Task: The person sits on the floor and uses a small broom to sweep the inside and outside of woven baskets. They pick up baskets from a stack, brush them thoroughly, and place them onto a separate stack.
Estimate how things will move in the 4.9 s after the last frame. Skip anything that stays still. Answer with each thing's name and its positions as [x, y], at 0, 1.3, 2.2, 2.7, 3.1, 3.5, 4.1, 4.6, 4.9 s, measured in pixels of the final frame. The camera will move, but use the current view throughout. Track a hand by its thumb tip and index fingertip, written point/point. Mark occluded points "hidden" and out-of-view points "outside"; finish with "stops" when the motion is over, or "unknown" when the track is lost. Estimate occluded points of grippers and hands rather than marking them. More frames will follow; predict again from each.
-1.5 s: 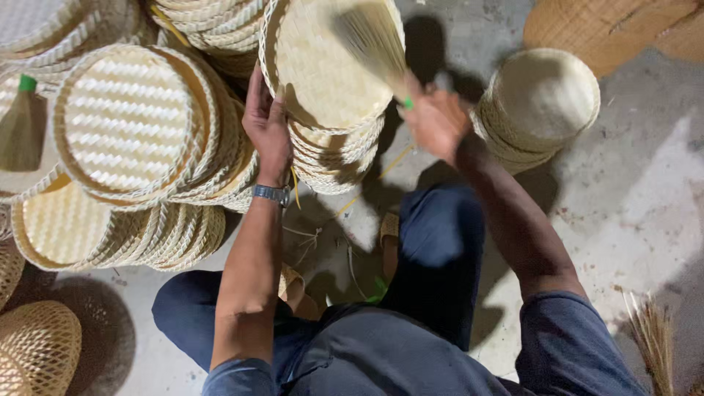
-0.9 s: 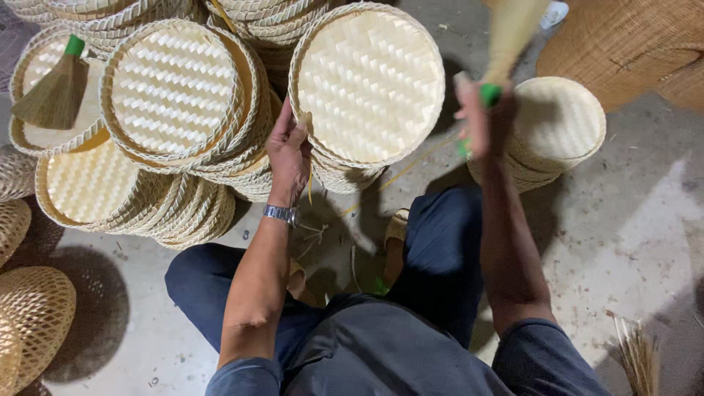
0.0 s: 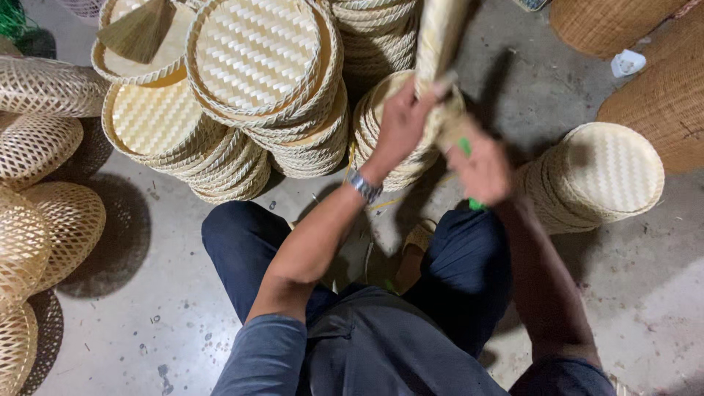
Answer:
small straw broom with green handle: [451, 119] [626, 118] [696, 238] [700, 221] [445, 69] [499, 16] [554, 39] [425, 135] [650, 79]
round woven bamboo tray: [440, 38] [525, 110] [634, 184] [623, 164] stops
round woven bamboo tray: [394, 108] [394, 108] [386, 118] [387, 112] [430, 79] [421, 91] [429, 87] [430, 32] [432, 48]
left hand: [430, 92]/[433, 74] [475, 164]/[497, 145] [350, 123]/[334, 119] [341, 102]/[343, 96] [369, 87]/[381, 44] [358, 95]/[360, 65] [428, 186]/[429, 116] [418, 86]/[420, 62] [413, 79]/[418, 57]
right hand: [451, 151]/[453, 127] [572, 151]/[582, 153] [642, 235]/[645, 243] [637, 224]/[634, 235] [490, 135]/[488, 128] [521, 67]/[531, 45] [498, 97]/[516, 93] [464, 140]/[465, 115] [489, 139]/[500, 117]

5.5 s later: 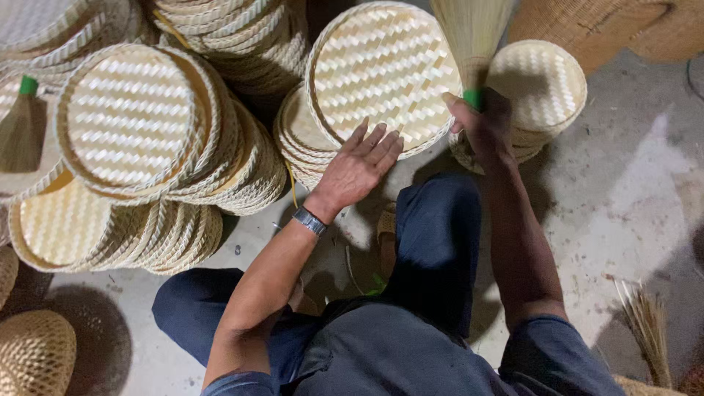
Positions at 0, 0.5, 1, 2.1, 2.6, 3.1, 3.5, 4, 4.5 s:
small straw broom with green handle: [473, 38] [615, 85] [622, 106] [363, 86] [365, 88] [409, 76] [356, 113] [449, 0] outside
round woven bamboo tray: [385, 79] [534, 69] [537, 91] [538, 82] stops
round woven bamboo tray: [308, 123] [337, 118] [320, 125] [324, 107] [337, 107] [331, 82] [313, 53] [331, 68] [339, 63]
left hand: [380, 161]/[400, 136] [292, 143]/[281, 118] [274, 156]/[257, 159] [327, 143]/[316, 134] [337, 134]/[330, 118] [278, 109]/[267, 77] [275, 96]/[264, 61] [275, 108]/[259, 85] [367, 151]/[372, 113]
right hand: [450, 96]/[456, 104] [573, 107]/[571, 113] [566, 131]/[560, 139] [390, 146]/[405, 135] [388, 146]/[403, 137] [422, 143]/[435, 116] [391, 140]/[393, 118] [424, 68]/[429, 66] [422, 49]/[423, 34]

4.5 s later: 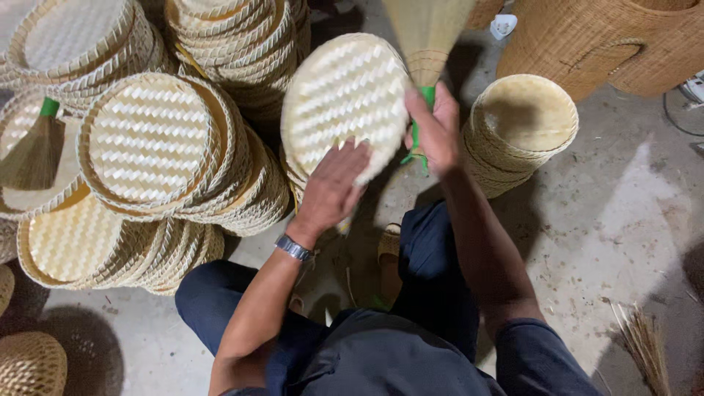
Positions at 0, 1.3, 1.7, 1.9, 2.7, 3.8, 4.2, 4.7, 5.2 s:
small straw broom with green handle: [427, 33] [496, 65] [558, 82] [613, 110] [590, 141] [492, 44] [431, 42] [339, 148] [389, 123]
round woven bamboo tray: [344, 110] [388, 104] [472, 82] [533, 90] [515, 124] [526, 111] stops
round woven bamboo tray: hidden [314, 143] [314, 143] [306, 161] [301, 161] [338, 114] [338, 109] [302, 71] [281, 71]
left hand: [367, 183]/[370, 149] [382, 181]/[403, 160] [327, 150]/[325, 133] [273, 177]/[262, 175] [262, 180]/[260, 180] [286, 147]/[269, 122] [366, 192]/[349, 140] [317, 126]/[312, 106] [291, 104]/[283, 79]
right hand: [414, 92]/[414, 79] [461, 109]/[462, 119] [525, 108]/[525, 115] [558, 130]/[558, 137] [539, 157]/[541, 171] [444, 86]/[450, 97] [399, 101]/[413, 97] [372, 171]/[366, 147] [394, 156]/[394, 154]

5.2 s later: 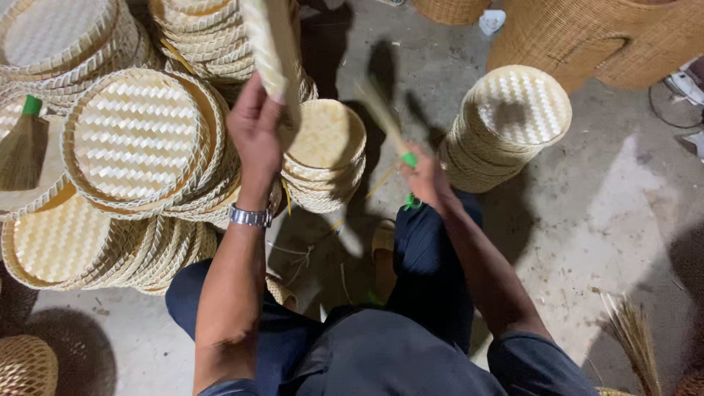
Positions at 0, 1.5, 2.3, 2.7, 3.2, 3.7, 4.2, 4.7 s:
small straw broom with green handle: [385, 116] [616, 118] [436, 76] [309, 132] [404, 33] [377, 22] [316, 81] [459, 48]
round woven bamboo tray: [273, 61] [531, 106] [524, 96] stops
round woven bamboo tray: [323, 134] [311, 140] [328, 109] [313, 108] [320, 113] [334, 90] [298, 70] [357, 120]
left hand: [284, 95]/[275, 68] [278, 167]/[257, 166] [277, 134]/[273, 118] [273, 131]/[255, 104] [279, 144]/[243, 118] [322, 137]/[320, 117] [250, 94]/[256, 75] [360, 170]/[380, 143]
right hand: [390, 149]/[390, 147] [553, 139]/[553, 150] [446, 135]/[449, 117] [358, 133]/[347, 120] [384, 103]/[399, 98] [386, 80]/[388, 49] [380, 140]/[386, 109] [429, 106]/[433, 112]

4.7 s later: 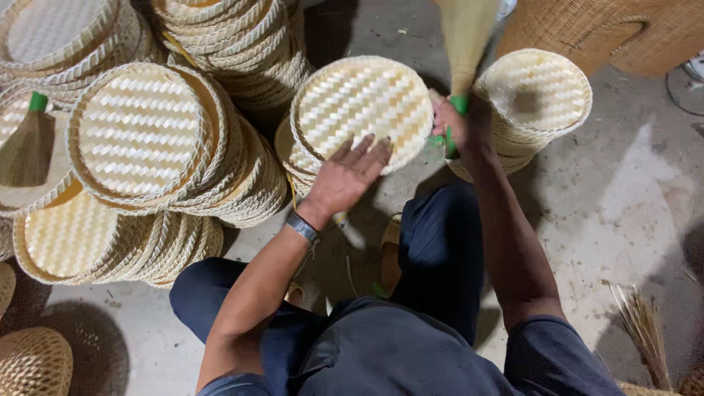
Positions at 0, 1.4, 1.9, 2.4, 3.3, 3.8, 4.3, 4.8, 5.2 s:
small straw broom with green handle: [466, 42] [618, 99] [608, 83] [416, 72] [413, 23] [381, 13] [316, 89] [408, 74] [449, 14]
round woven bamboo tray: [362, 117] [542, 87] [552, 74] [531, 73] stops
round woven bamboo tray: [295, 143] [326, 129] [321, 126] [312, 113] [321, 99] [321, 66] [314, 66] [256, 53] [277, 32]
left hand: [365, 166]/[386, 139] [298, 175]/[284, 165] [290, 167]/[274, 166] [275, 147]/[261, 134] [277, 131]/[263, 113] [337, 130]/[335, 108] [270, 101]/[279, 82] [259, 91]/[258, 68] [330, 112]/[319, 75]
right hand: [436, 101]/[439, 107] [566, 127]/[572, 136] [554, 116]/[559, 126] [432, 122]/[429, 106] [401, 85]/[409, 84] [386, 74]/[390, 47] [390, 112]/[394, 75] [419, 118]/[423, 106] [403, 70]/[403, 69]

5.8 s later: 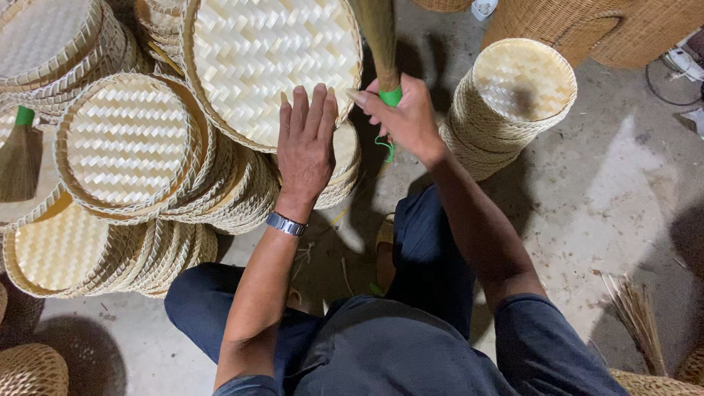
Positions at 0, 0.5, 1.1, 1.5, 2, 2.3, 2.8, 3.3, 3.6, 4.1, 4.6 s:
small straw broom with green handle: [378, 38] [396, 35] [413, 22] [431, 38] [617, 78] [607, 85] [611, 87] [563, 64] [369, 81] [314, 53] [396, 36]
round woven bamboo tray: [272, 61] [275, 66] [291, 70] [367, 68] [544, 62] [538, 71] [535, 78] [526, 61] [515, 62] stops
round woven bamboo tray: [339, 148] [339, 148] [339, 148] [339, 148] [311, 135] [312, 135] [311, 135] [303, 134] [304, 130] [303, 123] [314, 119]
left hand: [323, 129]/[329, 93] [324, 132]/[328, 95] [333, 142]/[338, 108] [369, 159]/[392, 132] [287, 168]/[270, 171] [284, 169]/[257, 172] [291, 174]/[263, 173] [287, 169]/[269, 173] [281, 162]/[268, 156] [275, 163]/[255, 138] [334, 182]/[305, 135]
right hand: [359, 95]/[367, 97] [361, 91]/[366, 93] [380, 76]/[391, 82] [434, 88]/[442, 92] [571, 104]/[570, 118] [562, 109]/[561, 124] [559, 116]/[557, 129] [513, 108]/[520, 112] [405, 131]/[403, 110] [345, 109]/[347, 78] [376, 99]/[384, 90]

